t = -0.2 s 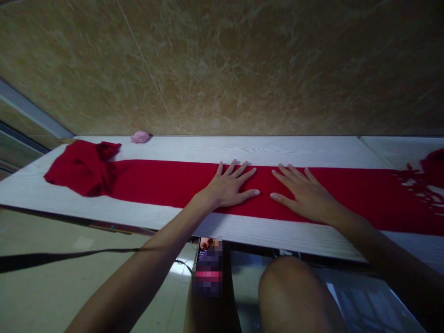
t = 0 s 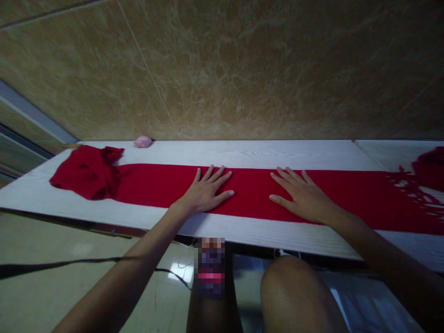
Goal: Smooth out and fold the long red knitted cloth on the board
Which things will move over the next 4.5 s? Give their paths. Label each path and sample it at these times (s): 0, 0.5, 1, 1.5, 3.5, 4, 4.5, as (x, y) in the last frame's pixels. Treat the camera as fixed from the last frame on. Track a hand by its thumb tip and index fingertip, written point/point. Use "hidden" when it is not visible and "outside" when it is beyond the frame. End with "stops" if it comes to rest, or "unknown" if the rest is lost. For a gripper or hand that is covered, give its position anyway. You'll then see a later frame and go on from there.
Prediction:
long red knitted scarf: (246, 191) (235, 190) (236, 191) (228, 192) (242, 192) (240, 197) (241, 197)
left hand: (235, 191)/(231, 173) (151, 178)/(150, 168) (151, 181)/(152, 170) (250, 214)/(258, 204) (74, 183)/(80, 179) (87, 158)/(80, 164) (72, 161)/(68, 160)
right hand: (268, 196)/(268, 175) (268, 197)/(269, 175) (267, 196)/(269, 175) (287, 210)/(273, 196) unknown

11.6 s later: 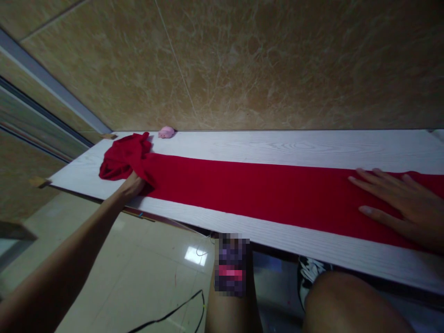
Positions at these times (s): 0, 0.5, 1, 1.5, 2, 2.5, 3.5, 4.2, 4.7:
long red knitted scarf: (253, 190) (256, 190) (258, 191) (261, 192) (262, 192) (259, 191) (256, 193) (241, 189) (237, 188)
left hand: (153, 167)/(156, 172) (155, 186)/(151, 170) (213, 200)/(224, 192) (230, 212)/(236, 207) (230, 212)/(235, 209) (228, 213)/(231, 212) (248, 191)/(249, 170) (174, 183)/(176, 170) (184, 205)/(189, 202)
right hand: (355, 206)/(344, 180) (351, 205)/(341, 179) (352, 205)/(339, 179) (354, 205)/(341, 178) (305, 225)/(288, 198) (305, 233)/(287, 203) (257, 202)/(257, 175) (263, 205)/(261, 178) (213, 196)/(211, 177)

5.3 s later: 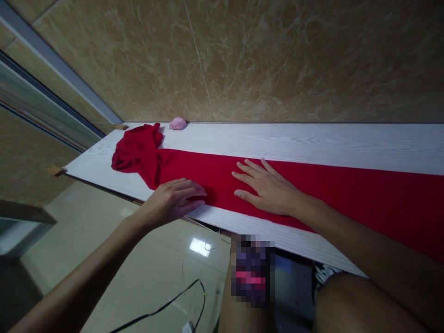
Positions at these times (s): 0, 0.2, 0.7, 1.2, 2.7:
left hand: (204, 201)/(208, 199) (211, 203)/(214, 199) (213, 200)/(216, 199) (224, 205)/(228, 203) (220, 206)/(222, 203)

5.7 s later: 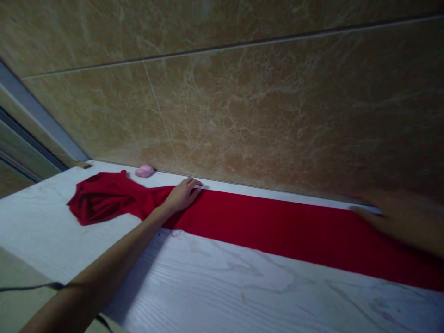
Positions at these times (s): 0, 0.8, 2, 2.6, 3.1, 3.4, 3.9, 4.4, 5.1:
long red knitted scarf: (257, 222) (240, 216) (233, 216) (229, 216) (230, 216) (230, 216) (233, 221) (236, 221) (238, 222)
left hand: (199, 188)/(201, 187) (155, 185)/(163, 183) (209, 231)/(213, 234) (209, 227)/(213, 228) (211, 230)/(214, 230) (211, 219)/(213, 220) (212, 234)/(215, 232) (212, 239)/(216, 240) (212, 236)/(214, 242)
right hand: (348, 207)/(338, 199) (287, 233)/(287, 211) (235, 242)/(230, 233) (237, 239)/(233, 237) (241, 239)/(240, 242) (240, 230)/(239, 224) (255, 239)/(248, 240) (257, 247)/(256, 249) (259, 251)/(259, 260)

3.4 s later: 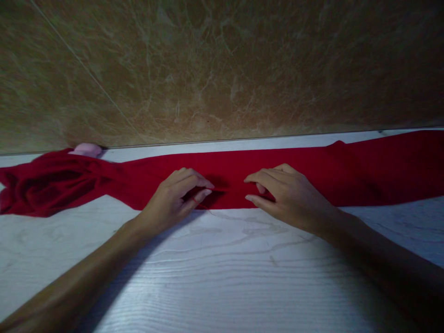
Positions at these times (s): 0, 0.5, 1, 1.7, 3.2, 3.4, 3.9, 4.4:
long red knitted scarf: (232, 179) (237, 184) (241, 183) (245, 184) (266, 181) (265, 179) (262, 178) (270, 179)
left hand: (208, 190)/(211, 191) (214, 208)/(218, 204) (217, 213)/(221, 212) (216, 210)/(220, 216) (252, 175)/(248, 156) (242, 176)/(234, 157) (209, 180)/(205, 161) (208, 179)/(201, 162)
right hand: (248, 192)/(246, 186) (267, 197)/(261, 200) (274, 205)/(272, 207) (280, 208)/(279, 217) (291, 171)/(283, 154) (289, 173)/(283, 155) (290, 174)/(284, 155) (235, 178)/(237, 156)

